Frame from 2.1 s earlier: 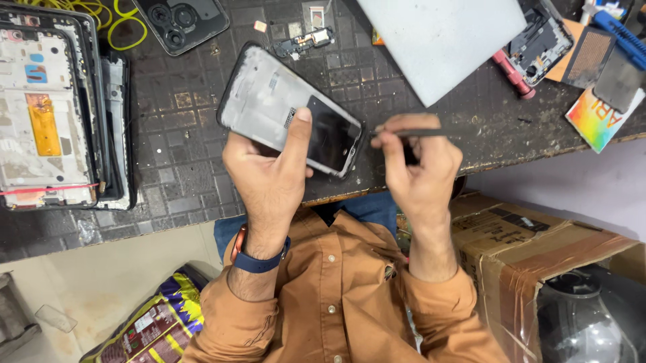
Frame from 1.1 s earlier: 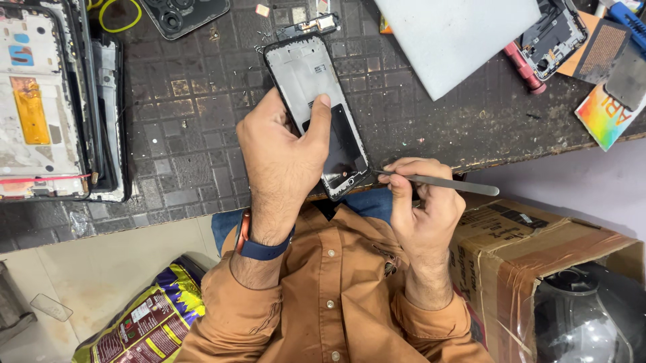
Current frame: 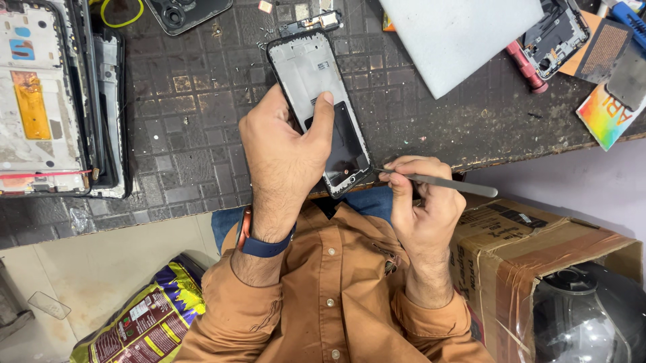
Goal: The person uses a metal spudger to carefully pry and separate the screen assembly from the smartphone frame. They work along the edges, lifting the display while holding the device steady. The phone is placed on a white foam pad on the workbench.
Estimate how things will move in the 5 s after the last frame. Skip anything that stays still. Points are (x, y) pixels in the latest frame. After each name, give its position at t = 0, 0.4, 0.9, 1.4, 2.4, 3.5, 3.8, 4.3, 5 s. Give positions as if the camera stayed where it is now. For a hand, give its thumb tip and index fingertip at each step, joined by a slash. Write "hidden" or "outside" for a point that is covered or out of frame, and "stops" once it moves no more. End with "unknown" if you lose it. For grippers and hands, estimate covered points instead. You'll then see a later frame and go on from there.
metal tweezers: (436, 180) (428, 187) (418, 201) (412, 206) (413, 186) (419, 141) (414, 147) (406, 157) (427, 142)
left hand: (323, 93)/(317, 89) (324, 92)/(317, 89) (322, 93)/(316, 87) (324, 89)/(317, 86) (322, 87)/(314, 81) (322, 81)/(316, 71) stops
right hand: (392, 168)/(403, 166) (388, 169)/(396, 167) (384, 170)/(392, 171) (379, 170)/(390, 171) (375, 152)/(380, 150) (369, 121)/(375, 115) (367, 123)/(377, 115) (364, 128)/(375, 115) (394, 121)/(409, 109)

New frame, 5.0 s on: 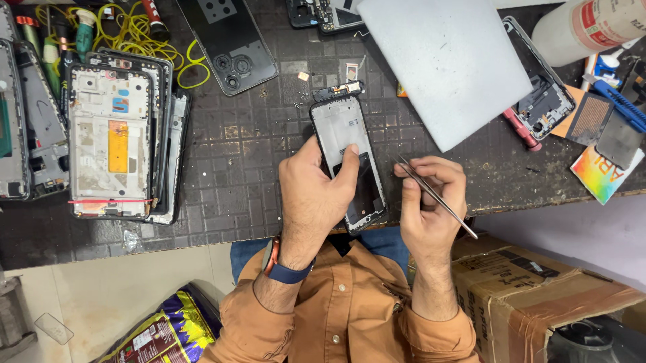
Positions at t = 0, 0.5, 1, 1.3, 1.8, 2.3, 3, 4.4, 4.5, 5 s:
black and silver smartphone frame: (348, 164) (348, 165) (349, 165) (348, 166) (347, 165) (348, 166) (345, 164) (347, 167) (346, 167) (357, 183)
metal tweezers: (437, 198) (411, 207) (414, 210) (412, 210) (412, 209) (413, 211) (412, 247) (408, 202) (409, 187) (434, 183)
left hand: (352, 145)/(347, 137) (353, 146)/(348, 138) (353, 147)/(347, 138) (352, 146)/(347, 139) (352, 147)/(347, 140) (351, 147)/(346, 140) (349, 146)/(345, 138) (351, 147)/(344, 140) (351, 148)/(345, 140) (360, 161)/(353, 161)
right hand: (409, 178)/(422, 170) (388, 182)/(402, 184) (388, 184)/(404, 188) (386, 183)/(401, 189) (387, 183)/(402, 189) (388, 182)/(403, 190) (390, 215)/(401, 221) (383, 176)/(394, 178) (382, 160)/(392, 163) (406, 163)/(413, 158)

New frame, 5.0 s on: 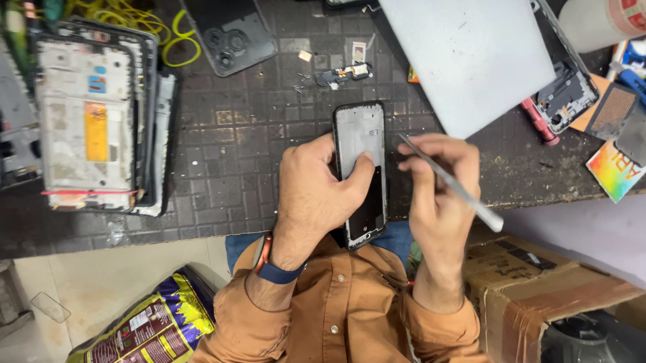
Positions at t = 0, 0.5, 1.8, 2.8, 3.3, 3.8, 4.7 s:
metal tweezers: (450, 182) (434, 239) (423, 247) (479, 116) (472, 119) stops
white foam pad: (464, 43) (464, 43) (464, 43) (464, 43) (501, 32) (643, 23) outside
right hand: (416, 154)/(424, 148) (401, 230)/(420, 232) (395, 234)/(413, 241) (433, 132)/(461, 137) (456, 130)/(499, 81) outside outside

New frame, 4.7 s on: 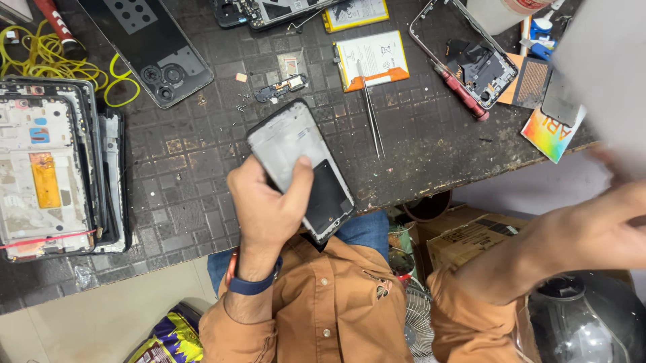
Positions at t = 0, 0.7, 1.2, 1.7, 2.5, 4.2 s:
black and silver smartphone frame: (301, 171) (95, 357) (133, 334) (286, 208) (319, 169) (317, 168)
white foam pad: (608, 76) (317, 212) (279, 199) (328, 148) (332, 142) (332, 142)
left hand: (299, 160)/(297, 156) (110, 295)/(94, 295) (174, 266)/(157, 261) (292, 220)/(283, 208) (331, 225)/(303, 205) (336, 203)/(305, 138)
right hand: outside/(644, 161) (399, 235)/(393, 233) (370, 215)/(365, 215) (410, 189)/(400, 179) (405, 189)/(397, 176) unknown

